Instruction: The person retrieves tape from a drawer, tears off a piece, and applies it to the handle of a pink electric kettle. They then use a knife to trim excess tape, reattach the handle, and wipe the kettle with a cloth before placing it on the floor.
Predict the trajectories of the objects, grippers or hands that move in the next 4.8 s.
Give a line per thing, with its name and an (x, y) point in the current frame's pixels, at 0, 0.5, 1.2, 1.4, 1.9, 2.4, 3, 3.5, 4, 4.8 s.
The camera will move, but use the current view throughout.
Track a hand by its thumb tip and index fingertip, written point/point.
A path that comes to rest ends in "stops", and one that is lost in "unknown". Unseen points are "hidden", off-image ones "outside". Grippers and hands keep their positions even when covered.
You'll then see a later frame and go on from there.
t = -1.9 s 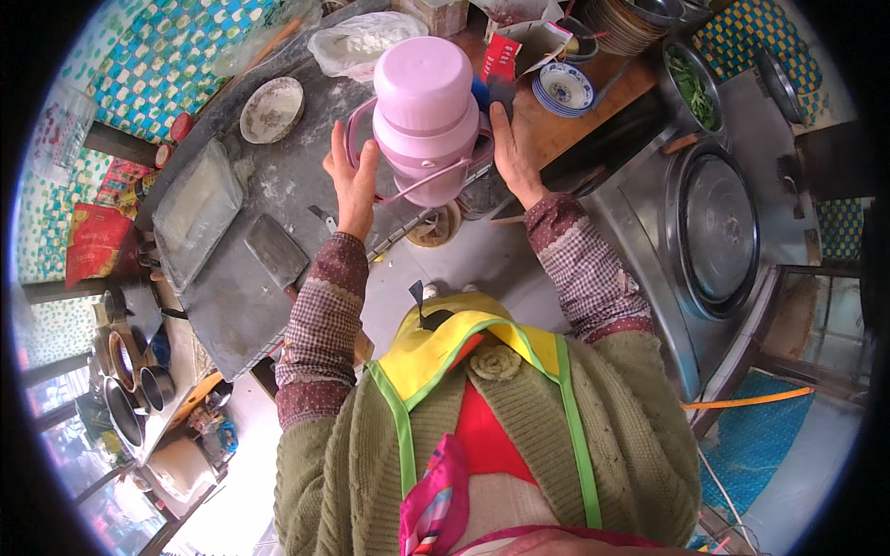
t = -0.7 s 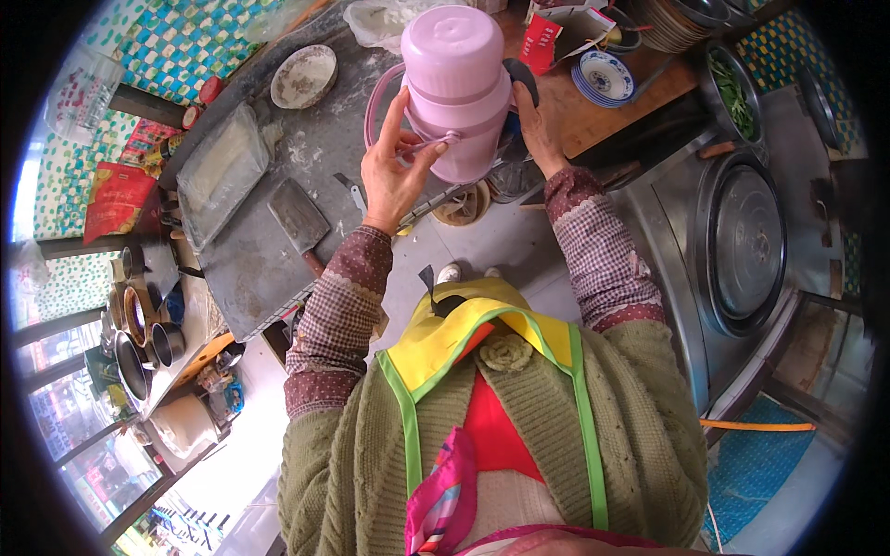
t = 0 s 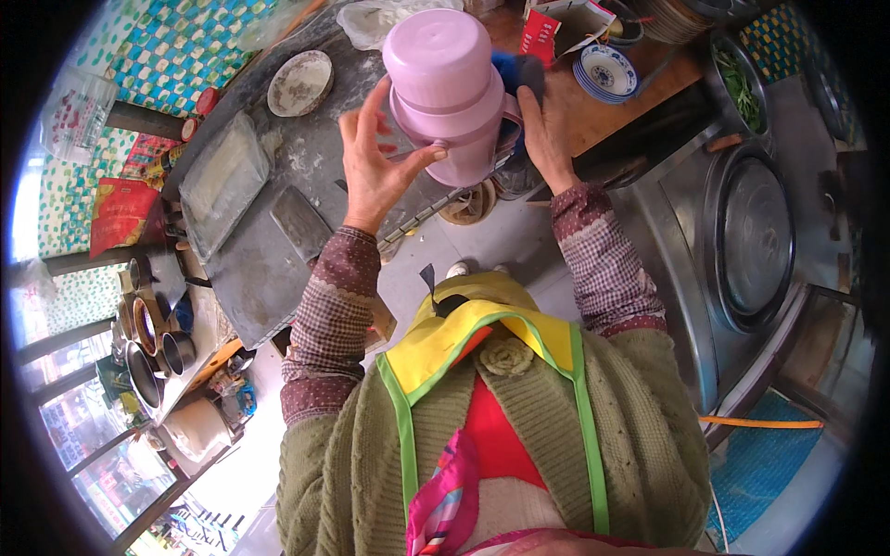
pink thermos kettle: (448, 97) (435, 86) (436, 96) (436, 98) (442, 98) (446, 89) (445, 87) (442, 84) (438, 84) (421, 73)
blue and dark grey cloth: (519, 76) (488, 136) (517, 126) (522, 130) (524, 133) (526, 132) (526, 134) (522, 131) (523, 102) (473, 98)
left hand: (443, 158)/(382, 84) (441, 156)/(387, 47) (438, 153)/(413, 144) (439, 154)/(415, 148) (443, 156)/(418, 154) (439, 157)/(425, 150) (442, 157)/(410, 127) (443, 153)/(390, 53) (422, 155)/(370, 61) (421, 151)/(375, 62)
right hand: (517, 92)/(518, 73) (468, 160)/(471, 129) (513, 110)/(520, 89) (514, 112)/(521, 91) (519, 113)/(522, 92) (522, 113)/(523, 93) (524, 112)/(524, 94) (518, 115)/(517, 94) (524, 110)/(526, 77) (463, 113)/(475, 69)

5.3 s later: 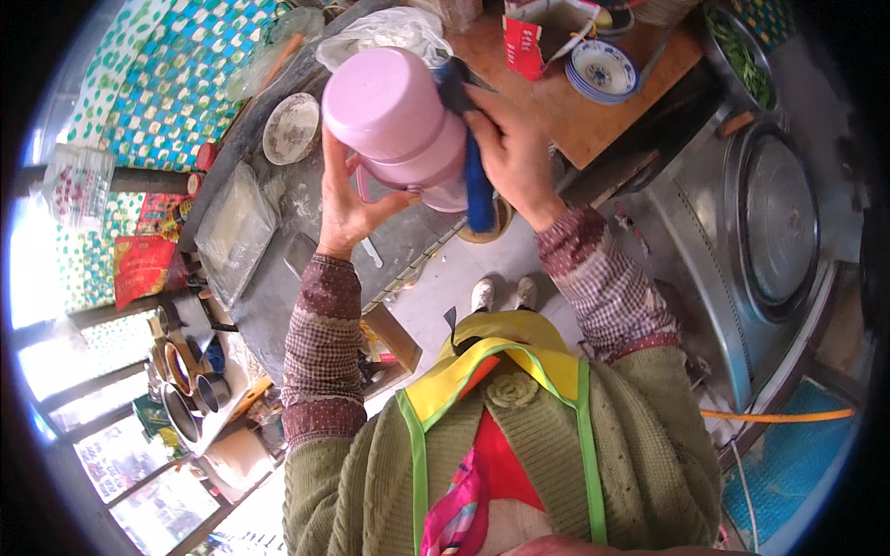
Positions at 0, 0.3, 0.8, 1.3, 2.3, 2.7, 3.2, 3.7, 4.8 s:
pink thermos kettle: (400, 125) (388, 115) (451, 115) (457, 140) (583, 289) (597, 295) (608, 298) (600, 270) (565, 212)
blue and dark grey cloth: (467, 132) (437, 197) (358, 114) (352, 77) (499, 320) (527, 282) (581, 230) (591, 208) (503, 295)
left hand: (418, 196)/(338, 107) (446, 255)/(381, 192) (377, 130)/(374, 117) (340, 101)/(393, 104) (505, 308)/(504, 294) (541, 248)/(537, 258) (572, 204)/(581, 206) (604, 179)/(605, 175) (503, 282)/(500, 280)
right hand: (474, 120)/(473, 95) (444, 249)/(432, 218) (500, 112)/(496, 116) (513, 157)/(508, 150) (595, 330)/(601, 313) (603, 338)/(611, 325) (603, 338)/(609, 330) (599, 310)/(604, 300) (563, 236)/(572, 231)

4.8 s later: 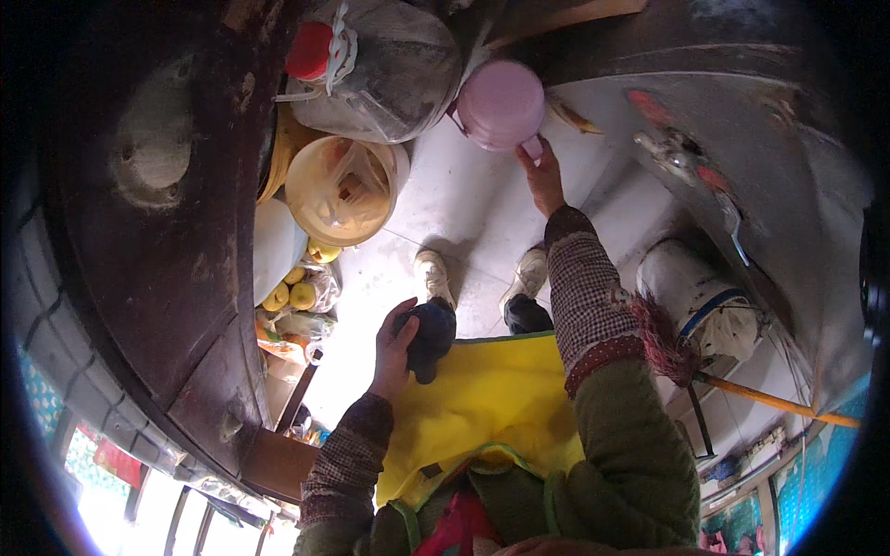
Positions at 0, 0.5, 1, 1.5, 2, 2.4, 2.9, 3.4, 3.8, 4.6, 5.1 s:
blue and dark grey cloth: (428, 338) (441, 340) (489, 453) outside outside outside hidden hidden hidden hidden hidden
small white-handled knife: (166, 451) (166, 451) (166, 451) (166, 451) (166, 451) (166, 451) (166, 451) (166, 451) (157, 425) (157, 498) (288, 510)
left hand: (417, 318)/(418, 302) (428, 327)/(428, 303) (492, 416)/(496, 410) outside/(623, 543) outside outside outside (329, 497)/(335, 491) (329, 482)/(327, 470) (312, 478)/(299, 475) (310, 483)/(301, 479)
right hand: (514, 148)/(529, 129) (503, 153)/(518, 147) (507, 454)/(495, 428) outside outside outside (719, 533)/(732, 521) outside/(311, 542) (183, 404)/(173, 387) (170, 472)/(166, 463) (302, 494)/(296, 481)

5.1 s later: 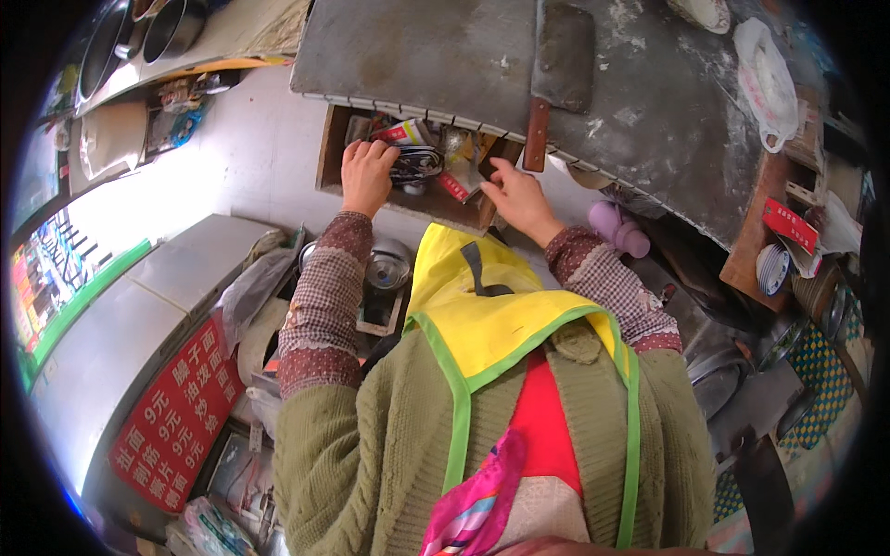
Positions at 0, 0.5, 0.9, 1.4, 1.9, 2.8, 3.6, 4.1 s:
wooden-handled cleaver: (560, 69) (562, 64) (520, 33) outside outside outside stops
wooden drawer: (414, 167) (414, 167) (414, 167) (414, 167) (414, 167) (414, 167) (414, 167) (417, 146)
dark floral pouch: (410, 157) (393, 146) (393, 146) hidden hidden hidden hidden hidden
left hand: (385, 161)/(394, 150) (371, 214)/(361, 211) (383, 197)/(384, 185) (337, 44)/(327, 31) outside (377, 151)/(383, 150) (372, 150)/(375, 142) (419, 148)/(419, 147)
right hand: (483, 187)/(488, 176) (517, 157)/(549, 135) (535, 156)/(546, 129) (489, 24)/(495, 0) outside (337, 43)/(331, 13) (537, 223)/(534, 210) (500, 200)/(497, 177)

